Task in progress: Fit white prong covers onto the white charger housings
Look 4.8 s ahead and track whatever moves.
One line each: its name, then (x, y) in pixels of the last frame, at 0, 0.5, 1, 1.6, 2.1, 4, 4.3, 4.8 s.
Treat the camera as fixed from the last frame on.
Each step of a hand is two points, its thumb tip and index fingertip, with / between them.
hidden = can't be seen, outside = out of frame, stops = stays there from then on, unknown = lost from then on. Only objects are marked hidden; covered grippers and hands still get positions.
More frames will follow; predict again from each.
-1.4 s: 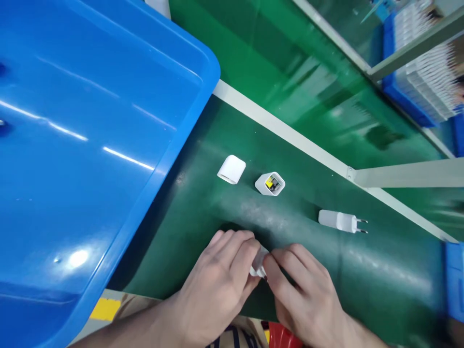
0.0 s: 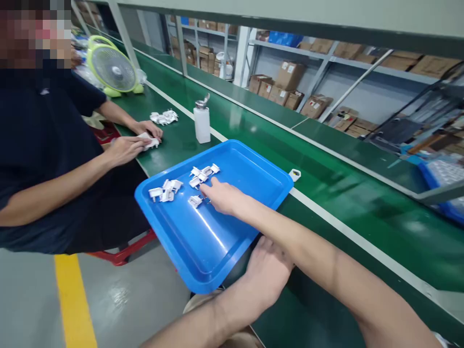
white charger housing: hidden (287, 282) (293, 291) (294, 300) (291, 293) hidden hidden outside
white prong cover: (204, 191) (323, 268) (293, 269) (294, 279) (293, 273) hidden hidden outside
white prong cover: (195, 201) (195, 201) (195, 201) (195, 201) (195, 201) (195, 201) (193, 201) (338, 311)
white charger housing: (295, 175) (295, 175) (295, 175) (295, 175) (295, 175) hidden hidden (324, 287)
left hand: (292, 260)/(291, 250) (283, 284)/(286, 263) (288, 281)/(287, 283) (288, 281)/(290, 282) (294, 283)/(290, 280) (290, 267)/(274, 268) (192, 203)/(193, 199) (331, 310)/(349, 296)
right hand: (212, 198)/(202, 194) (327, 280)/(317, 264) (305, 285)/(291, 268) (308, 294)/(289, 272) (307, 286)/(290, 281) unknown

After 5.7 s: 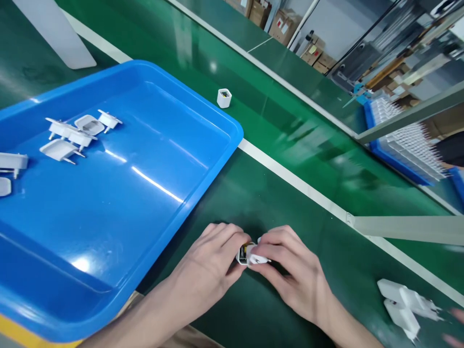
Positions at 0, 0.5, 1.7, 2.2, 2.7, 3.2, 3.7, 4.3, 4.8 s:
white charger housing: (244, 253) (247, 256) hidden (396, 296) stops
white prong cover: (257, 255) (256, 259) hidden (418, 306) stops
white charger housing: (269, 245) (269, 245) (269, 245) (269, 245) (269, 245) (266, 252) (264, 259) (264, 262) (309, 252)
white prong cover: (4, 187) hidden outside (100, 248) (228, 299) (296, 262) (295, 262) (276, 265) (326, 258)
left hand: (244, 255)/(251, 250) (241, 255)/(249, 251) (3, 199)/(4, 187) unknown

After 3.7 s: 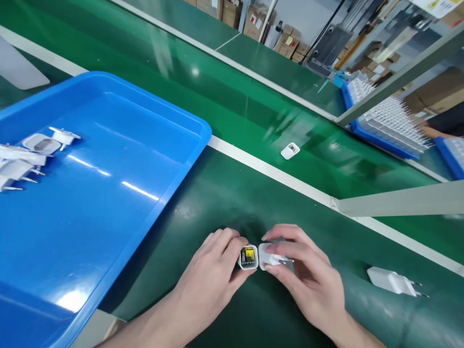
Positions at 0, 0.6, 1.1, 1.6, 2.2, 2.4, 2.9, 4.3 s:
white charger housing: (248, 257) (248, 260) (292, 243) hidden hidden hidden (372, 280) (372, 280)
white prong cover: (270, 256) (254, 261) (307, 247) hidden hidden hidden (391, 285) (391, 285)
white charger housing: (290, 151) (290, 151) (290, 151) (321, 173) (209, 264) (208, 267) (190, 281) (196, 263)
white prong cover: hidden hidden hidden hidden outside outside (161, 207) (205, 271)
left hand: (247, 261)/(248, 253) (249, 259)/(248, 258) (250, 276)/(247, 241) (222, 280)/(228, 265) (235, 266)/(226, 238) (236, 271)/(223, 249) (212, 272)/(216, 240) (207, 269)/(214, 258)
right hand: (266, 257)/(262, 253) (254, 258)/(249, 257) (301, 250)/(305, 250) (318, 162)/(330, 154) (170, 229)/(169, 203) (28, 207)/(9, 187) (159, 217)/(159, 205) (217, 280)/(205, 272)

